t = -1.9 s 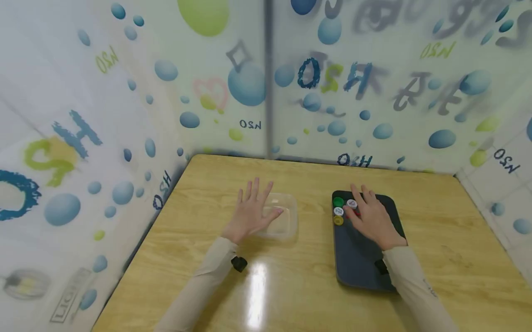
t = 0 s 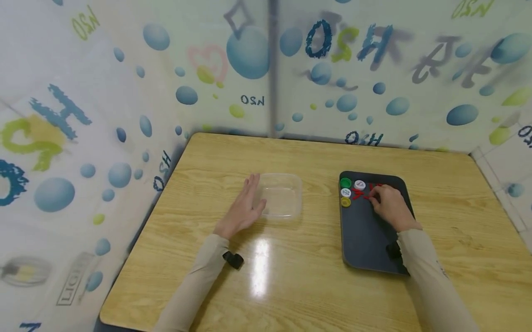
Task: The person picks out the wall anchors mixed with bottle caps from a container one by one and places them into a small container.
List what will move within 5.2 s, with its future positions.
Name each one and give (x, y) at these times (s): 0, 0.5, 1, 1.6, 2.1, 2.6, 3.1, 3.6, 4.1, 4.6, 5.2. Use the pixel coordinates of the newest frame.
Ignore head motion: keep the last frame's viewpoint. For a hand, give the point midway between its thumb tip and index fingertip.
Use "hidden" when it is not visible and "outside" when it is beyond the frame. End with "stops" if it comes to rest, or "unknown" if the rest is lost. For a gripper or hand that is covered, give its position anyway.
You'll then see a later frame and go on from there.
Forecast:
red wall anchor: (367, 196) (369, 194) (368, 190) (358, 179) (344, 176) (331, 176) (320, 173) (307, 174) (295, 176) (285, 180) (279, 187)
right hand: (367, 199) (370, 196) (367, 190) (357, 181) (343, 178) (329, 177) (317, 175) (305, 176) (293, 177) (283, 182) (277, 188)

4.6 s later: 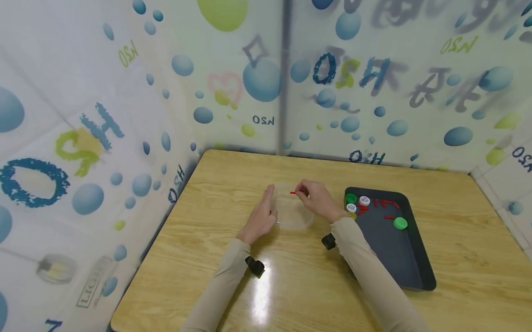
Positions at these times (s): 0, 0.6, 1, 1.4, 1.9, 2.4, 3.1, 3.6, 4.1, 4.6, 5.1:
red wall anchor: (293, 193) (287, 199) (285, 210) stops
right hand: (291, 193) (286, 199) (286, 199) (297, 194) (314, 191) (325, 192) (340, 195) (355, 198) (370, 200) (380, 204) (382, 210)

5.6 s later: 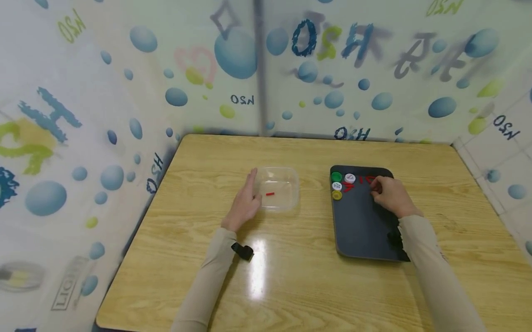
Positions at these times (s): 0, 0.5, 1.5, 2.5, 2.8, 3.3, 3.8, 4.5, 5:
red wall anchor: hidden (371, 191) (368, 185) (351, 172) (337, 170) (321, 171) (304, 170) (285, 174) (277, 176)
right hand: (368, 191) (369, 194) (367, 185) (349, 172) (336, 170) (319, 171) (302, 170) (283, 175) (274, 176)

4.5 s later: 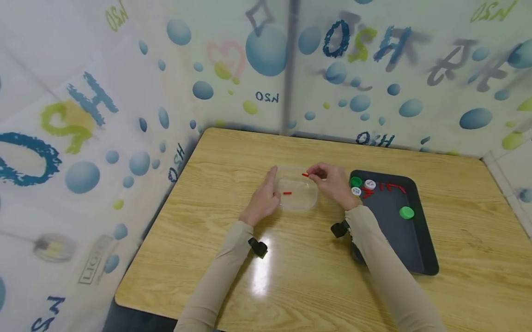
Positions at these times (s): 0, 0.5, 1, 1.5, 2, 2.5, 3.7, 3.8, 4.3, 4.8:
red wall anchor: (306, 174) (298, 175) (300, 188) stops
red wall anchor: hidden hidden hidden hidden hidden (370, 192) (371, 192) (371, 192) (371, 185) (369, 179)
right hand: (304, 175) (295, 175) (304, 173) (335, 165) (364, 175) (371, 189) (370, 191) (370, 191) (373, 186) (369, 180)

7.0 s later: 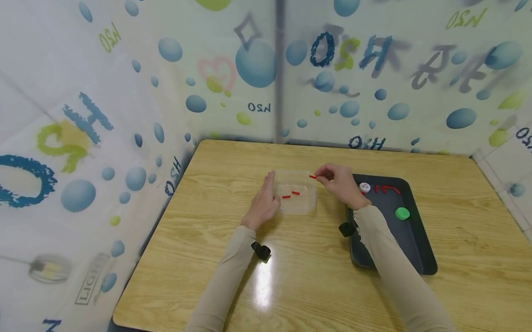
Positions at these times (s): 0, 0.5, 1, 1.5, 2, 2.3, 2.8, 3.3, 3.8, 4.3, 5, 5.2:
red wall anchor: (313, 177) (300, 179) (297, 192) stops
right hand: (312, 177) (299, 179) (292, 183) (304, 178) (327, 172) (340, 172) (361, 177) (379, 179) (391, 183) (392, 185) (390, 196) (389, 191)

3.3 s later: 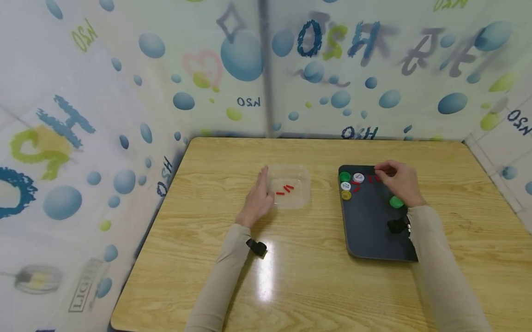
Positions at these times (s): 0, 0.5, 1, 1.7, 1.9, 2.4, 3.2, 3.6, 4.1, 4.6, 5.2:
red wall anchor: hidden hidden hidden hidden (385, 180) (385, 176) (384, 177) (380, 179) (380, 177) (377, 174) (369, 166)
right hand: (372, 170) (384, 173) (385, 175) (383, 186) (382, 182) (382, 177) (380, 178) (377, 181) (376, 180) (377, 174) (368, 166)

